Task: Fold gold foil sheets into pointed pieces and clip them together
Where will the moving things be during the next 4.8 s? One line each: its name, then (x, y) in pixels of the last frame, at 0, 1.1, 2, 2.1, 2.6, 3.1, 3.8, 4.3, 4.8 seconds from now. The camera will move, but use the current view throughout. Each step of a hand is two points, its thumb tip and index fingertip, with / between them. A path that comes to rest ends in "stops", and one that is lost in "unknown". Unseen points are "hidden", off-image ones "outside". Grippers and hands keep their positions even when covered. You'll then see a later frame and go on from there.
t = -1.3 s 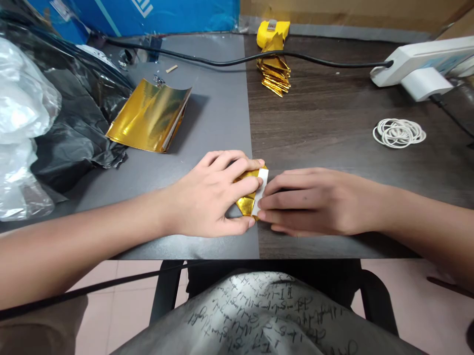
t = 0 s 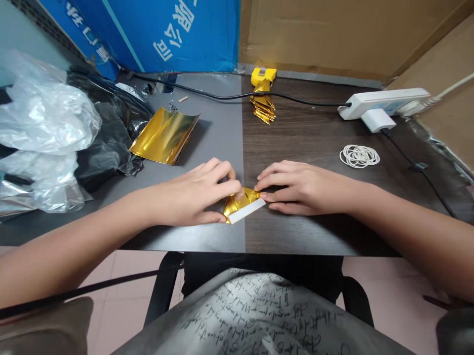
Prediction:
folded pointed gold foil piece: (244, 205) (251, 237) (252, 236) (252, 237) (252, 236) (252, 236) (260, 136) (263, 85) (261, 95)
left hand: (228, 215)/(234, 202) (229, 248)/(229, 249) (229, 240)/(223, 246) (229, 240)/(223, 246) (227, 238)/(222, 242) (229, 255)/(232, 246) (247, 139)/(242, 143) (250, 88)/(251, 88) (250, 101)/(257, 103)
right hand: (270, 206)/(264, 203) (277, 247)/(273, 247) (276, 242)/(283, 248) (275, 241)/(282, 247) (281, 240)/(288, 248) (281, 251)/(274, 247) (278, 135)/(274, 141) (276, 72)/(268, 79) (271, 97)/(258, 94)

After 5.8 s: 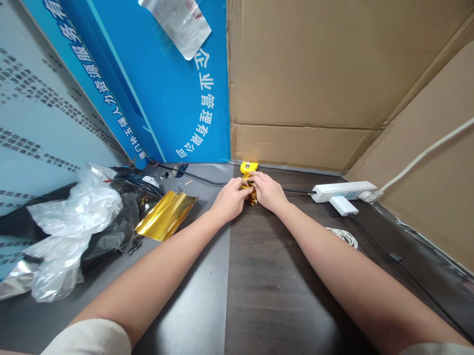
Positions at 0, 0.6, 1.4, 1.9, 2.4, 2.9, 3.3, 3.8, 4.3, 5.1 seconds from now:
gold foil sheet with white back: (166, 215) (166, 215) (176, 204) (235, 226) (240, 225) (242, 224) (244, 220) (243, 228) (239, 269) (238, 274)
left hand: (245, 192)/(253, 191) (230, 196)/(233, 190) (184, 216)/(183, 219) (223, 216)/(216, 217) (222, 221)/(213, 220) (217, 228)/(227, 221) (229, 244)/(231, 239) (233, 245)/(217, 215) (239, 250)/(236, 249) (239, 245)/(235, 250)
right hand: (255, 184)/(248, 181) (257, 186)/(245, 181) (253, 177)/(240, 176) (243, 231)/(242, 216) (251, 240)/(255, 225) (270, 232)/(254, 228) (258, 237)/(263, 246) (255, 236)/(269, 231) (246, 249)/(247, 242) (243, 256)/(242, 250)

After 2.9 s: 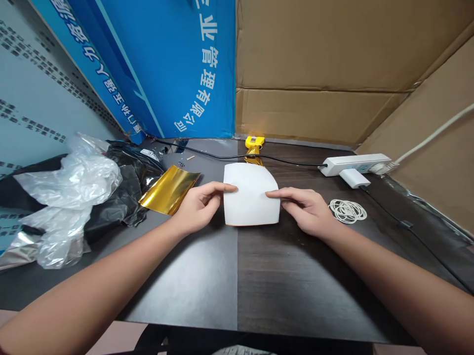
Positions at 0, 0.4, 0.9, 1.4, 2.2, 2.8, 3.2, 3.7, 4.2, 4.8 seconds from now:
gold foil sheet with white back: (251, 194) (255, 189) (254, 199) (247, 239) (243, 243) (243, 243) (242, 240) (246, 242) (240, 231) (239, 219)
left hand: (224, 197)/(235, 191) (239, 212)/(240, 207) (244, 212)/(226, 182) (251, 216)/(245, 217) (249, 213)/(244, 219) (249, 212)/(243, 220) (246, 208)/(240, 217) (247, 210)/(241, 218) (241, 201)/(235, 208) (235, 194)/(231, 202)
right hand: (281, 201)/(264, 198) (270, 205)/(274, 213) (268, 201)/(281, 199) (257, 217)/(258, 209) (254, 223)/(252, 218) (254, 223)/(252, 219) (252, 213)/(256, 214) (254, 207)/(261, 219) (251, 219)/(257, 222) (255, 224)/(249, 193)

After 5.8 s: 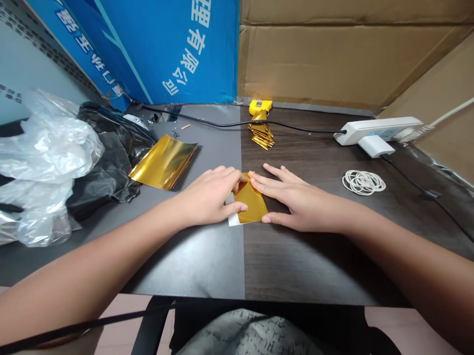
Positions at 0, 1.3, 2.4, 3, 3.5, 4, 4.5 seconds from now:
gold foil sheet with white back: (248, 199) (248, 199) (248, 201) (247, 200) (246, 208) (251, 191) (252, 189)
left hand: (244, 207)/(241, 189) (244, 207)/(242, 191) (243, 207)/(248, 189) (242, 207)/(247, 191) (240, 197)/(260, 198) (241, 209)/(246, 177) (237, 197)/(233, 198)
right hand: (261, 219)/(247, 180) (271, 215)/(253, 195) (271, 209)/(255, 200) (295, 235)/(265, 232) (262, 207)/(257, 194) (263, 199)/(264, 169) (267, 195)/(271, 192)

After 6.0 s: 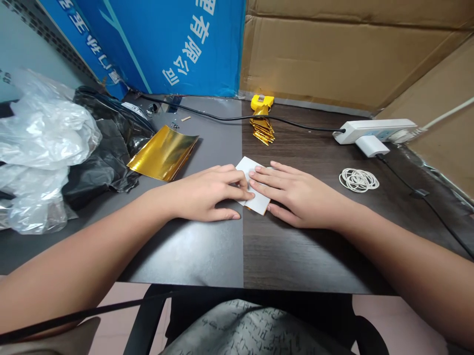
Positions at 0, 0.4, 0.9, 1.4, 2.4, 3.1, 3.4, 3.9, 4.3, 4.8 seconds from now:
left hand: (240, 217)/(254, 201) (238, 216)/(252, 205) (237, 217)/(251, 205) (237, 218)/(250, 206) (242, 221)/(248, 210) (244, 220)/(247, 212) (239, 217)/(242, 214) (240, 215)/(245, 212) (231, 199)/(241, 178) (233, 196)/(240, 178)
right hand: (268, 202)/(248, 185) (266, 207)/(247, 189) (257, 220)/(245, 188) (258, 210)/(245, 188) (256, 210)/(250, 176) (261, 196)/(253, 174) (258, 194)/(249, 171) (252, 194)/(245, 169) (256, 196)/(245, 171) (255, 193)/(252, 185)

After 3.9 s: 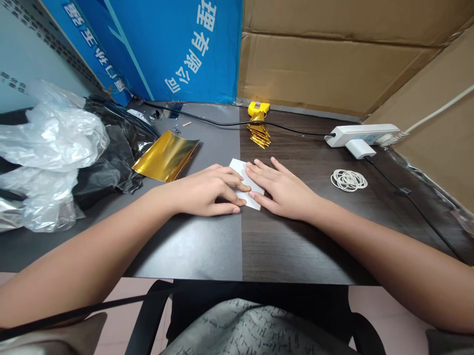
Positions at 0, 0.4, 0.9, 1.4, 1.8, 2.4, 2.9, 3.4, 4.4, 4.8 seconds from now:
left hand: (239, 212)/(244, 211) (230, 199)/(239, 179) (232, 196)/(239, 178) (243, 179)/(253, 159) (244, 196)/(252, 190) (243, 197)/(249, 196) (250, 204)/(252, 198) (251, 203)/(252, 197) (249, 199)/(251, 199) (248, 200)/(251, 199)
right hand: (250, 194)/(243, 171) (253, 195)/(243, 172) (253, 193)/(250, 185) (252, 196)/(249, 189) (256, 195)/(252, 191) (256, 195)/(253, 189) (256, 196)/(258, 190) (256, 196)/(258, 194) stops

